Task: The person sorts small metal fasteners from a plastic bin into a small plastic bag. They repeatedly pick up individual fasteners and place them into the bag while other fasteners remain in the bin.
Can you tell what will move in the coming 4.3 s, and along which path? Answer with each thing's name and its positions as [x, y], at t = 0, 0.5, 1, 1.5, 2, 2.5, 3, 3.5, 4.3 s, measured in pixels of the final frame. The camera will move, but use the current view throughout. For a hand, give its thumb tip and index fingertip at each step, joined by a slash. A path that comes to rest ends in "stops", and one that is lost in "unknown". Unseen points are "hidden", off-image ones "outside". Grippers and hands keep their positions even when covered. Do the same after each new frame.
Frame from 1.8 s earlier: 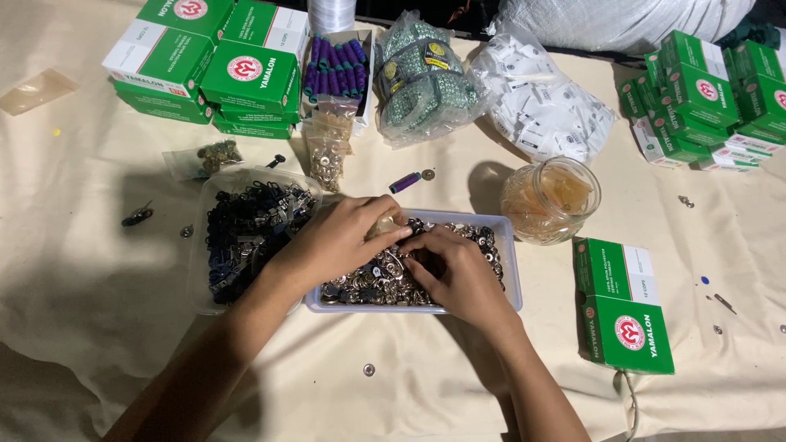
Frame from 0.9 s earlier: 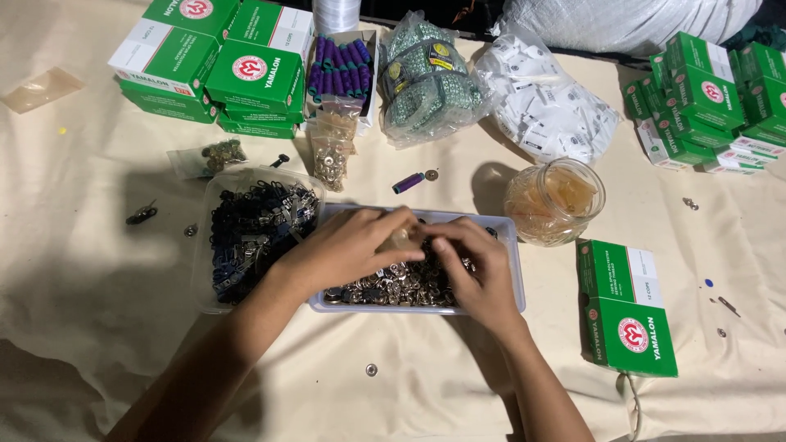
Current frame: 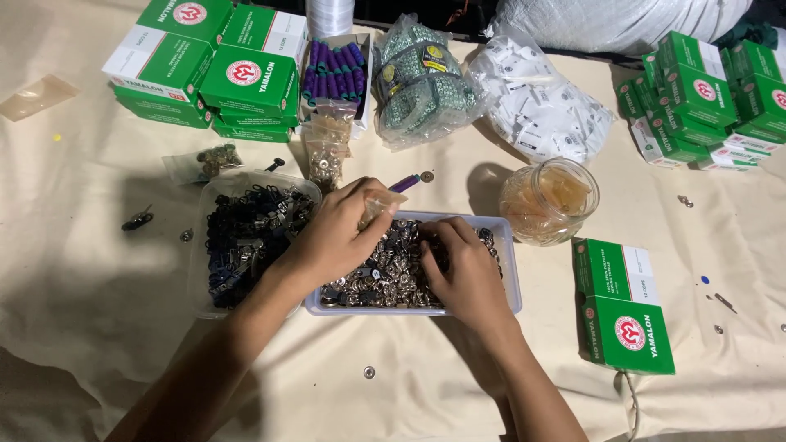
small clear plastic bag: [379, 205] [385, 221] [390, 224] [395, 235] [402, 236] [387, 212] [385, 233] [378, 232] [394, 235]
small metal fastener: hidden hidden hidden [410, 249] [436, 232] hidden hidden hidden hidden
left hand: [390, 206]/[398, 202] [391, 223]/[389, 222] [398, 233]/[404, 222] [398, 248]/[408, 222] [409, 256]/[409, 231] [394, 220]/[401, 200] [394, 241]/[394, 228] [381, 242]/[386, 221] [380, 247]/[396, 223]
right hand: [426, 244]/[420, 229] [401, 278]/[411, 230] [415, 254]/[408, 236] [417, 254]/[412, 242] [444, 234]/[446, 228] [408, 254]/[404, 245] [424, 258]/[417, 244] [416, 257]/[411, 242] [418, 252]/[414, 232]

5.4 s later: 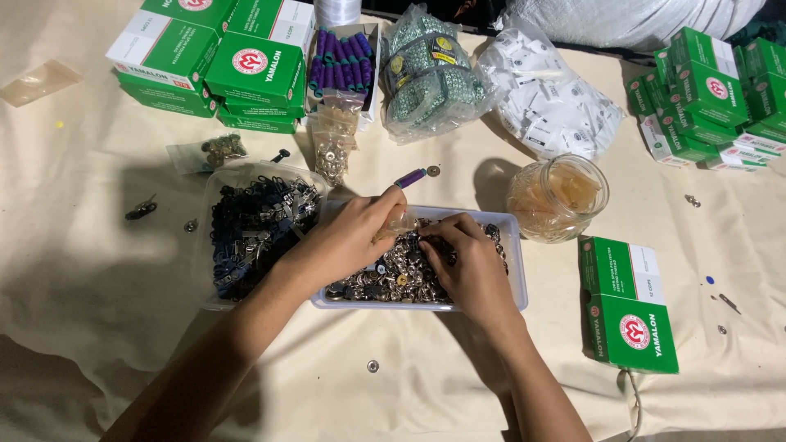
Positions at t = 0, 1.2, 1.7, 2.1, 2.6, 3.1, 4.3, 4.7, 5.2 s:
small clear plastic bag: [395, 222] [408, 245] [402, 228] [398, 229] [401, 235] [401, 234] [404, 236] [404, 238] [404, 243]
left hand: [386, 233]/[404, 209] [419, 266]/[423, 234] [416, 247]/[412, 218] [394, 245]/[401, 216] [393, 252]/[405, 223] [393, 250]/[403, 225] [407, 254]/[413, 221] [405, 254]/[416, 220] [414, 265]/[424, 220]
right hand: [423, 244]/[419, 232] [438, 246]/[435, 240] [457, 226]/[447, 212] [430, 240]/[429, 227] [428, 244]/[427, 233] [427, 244]/[423, 230] [431, 234]/[424, 227] [429, 244]/[426, 233] [434, 246]/[429, 240]

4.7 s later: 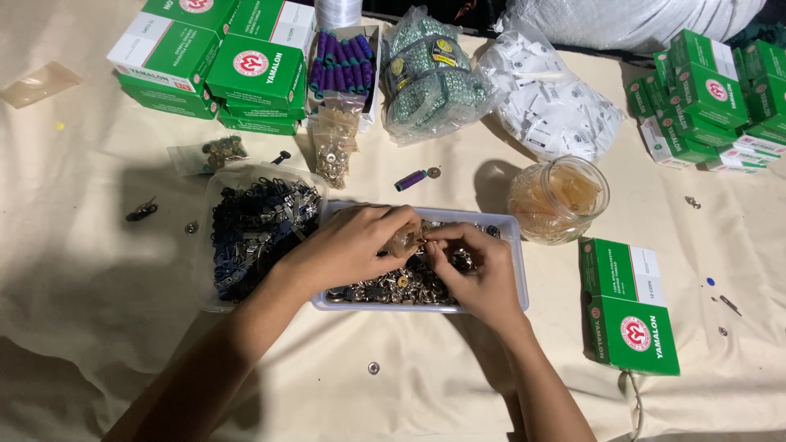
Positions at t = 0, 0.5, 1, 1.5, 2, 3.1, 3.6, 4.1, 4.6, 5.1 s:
small clear plastic bag: [404, 239] [404, 244] [400, 246] [397, 219] [398, 209] [391, 215] [393, 221] [392, 227] [394, 234] [388, 233]
left hand: [405, 255]/[416, 221] [414, 266]/[424, 221] [414, 277]/[428, 221] [418, 238]/[408, 201] [412, 213]/[415, 186] [404, 220]/[416, 202] [401, 211]/[417, 211] [404, 228]/[411, 225] [408, 245]/[412, 226] [402, 238]/[411, 221]
right hand: [429, 246]/[426, 234] [434, 247]/[430, 241] [422, 253]/[419, 241] [435, 234]/[426, 227] [429, 249]/[425, 239] [404, 286]/[396, 269] [433, 251]/[423, 237] [440, 250]/[424, 236] [432, 256]/[414, 231] [419, 261]/[415, 236]

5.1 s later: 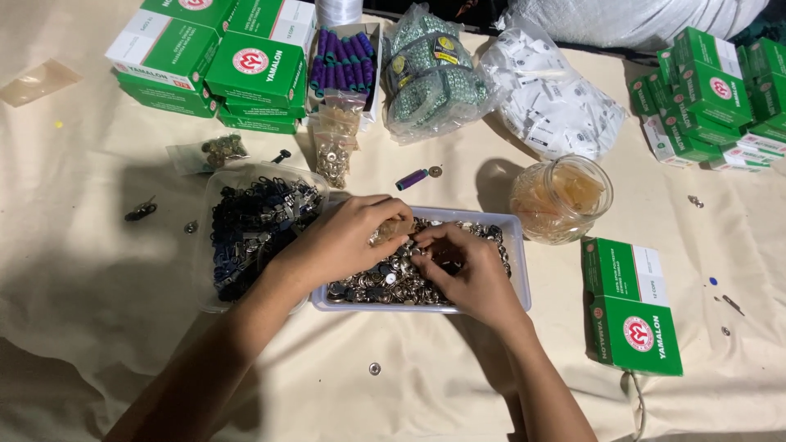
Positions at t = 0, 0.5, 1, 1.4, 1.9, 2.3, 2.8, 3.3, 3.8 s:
small clear plastic bag: [391, 231] [397, 247] [395, 249] [395, 239] [396, 239] [397, 237] [392, 237] [402, 247] [401, 252]
small metal fastener: hidden hidden hidden [417, 262] [429, 240] [426, 243] [425, 242] [430, 251] hidden
left hand: [404, 236]/[413, 219] [395, 258]/[423, 223] [397, 265]/[423, 228] [409, 259]/[415, 229] [410, 257]/[415, 227] [414, 253]/[419, 224] [413, 248]/[425, 224] [413, 271]/[425, 229] [413, 276]/[433, 222]
right hand: [422, 260]/[417, 234] [429, 255]/[420, 241] [440, 247]/[426, 240] [418, 275]/[411, 260] [433, 246]/[434, 238] [433, 247]/[436, 239] [432, 250]/[433, 240] [435, 257]/[446, 248] [430, 265]/[433, 262]

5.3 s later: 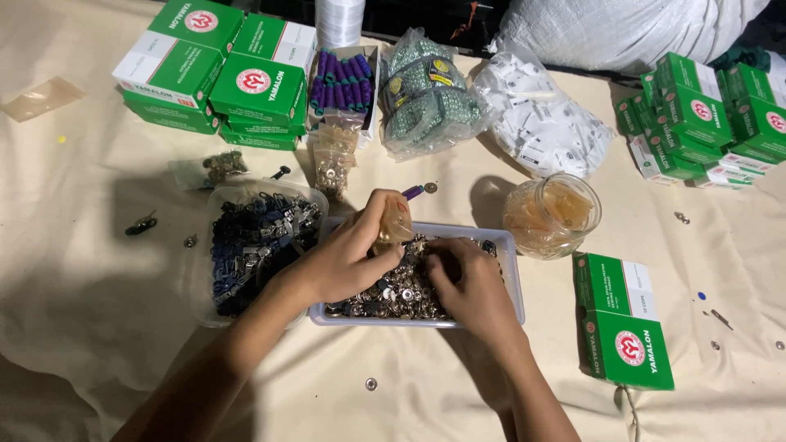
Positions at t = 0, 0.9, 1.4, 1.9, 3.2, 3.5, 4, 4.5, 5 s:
small clear plastic bag: [394, 222] [401, 232] [415, 254] [409, 258] [404, 256] [401, 251] [401, 252] [414, 263] [396, 232]
left hand: [401, 249]/[406, 212] [412, 246]/[418, 224] [414, 253]/[426, 255] [411, 280]/[417, 247] [423, 276]/[428, 256] [421, 270]/[425, 246] [415, 269]/[424, 250] [420, 273]/[435, 248] [415, 241]/[414, 225]
right hand: [434, 258]/[426, 245] [446, 252]/[430, 241] [450, 272]/[446, 264] [440, 261]/[435, 257] [427, 272]/[436, 267] [431, 269]/[438, 265] [434, 268]/[437, 257] [442, 266]/[448, 260] [429, 289]/[427, 265]

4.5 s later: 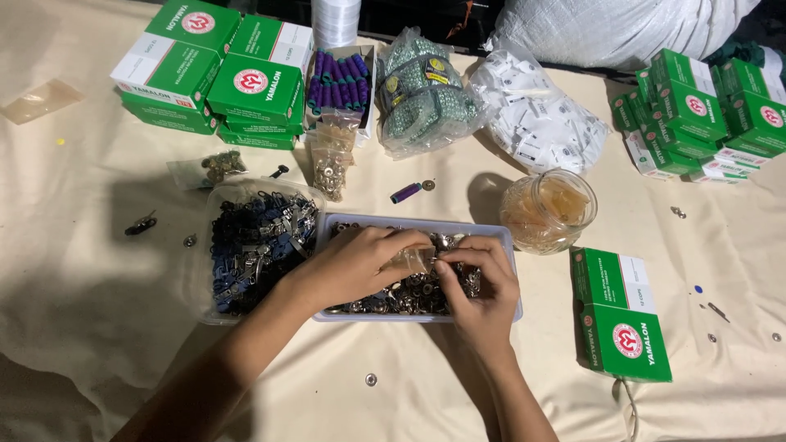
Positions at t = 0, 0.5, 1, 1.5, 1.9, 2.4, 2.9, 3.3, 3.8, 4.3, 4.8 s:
small clear plastic bag: [411, 259] [393, 228] [390, 224] [395, 220] [390, 215] [402, 214] [397, 220] [404, 245] [395, 226] [375, 211] [371, 202]
left hand: [417, 269]/[432, 244] [411, 237]/[410, 221] [403, 230]/[411, 217] [401, 228]/[412, 205] [395, 224]/[409, 199] [402, 227]/[415, 194] [409, 235]/[417, 189] [411, 271]/[422, 222] [410, 245]/[407, 209] [396, 221]/[397, 222] [384, 206]/[389, 191]
right hand: [438, 261]/[444, 255] [427, 285]/[424, 261] [441, 258]/[434, 249] [389, 287]/[384, 270] [412, 272]/[398, 267] [393, 283]/[391, 275] [428, 256]/[427, 249] [444, 250]/[439, 245] [440, 248]/[431, 239] [409, 260]/[407, 249] [369, 297]/[365, 285]

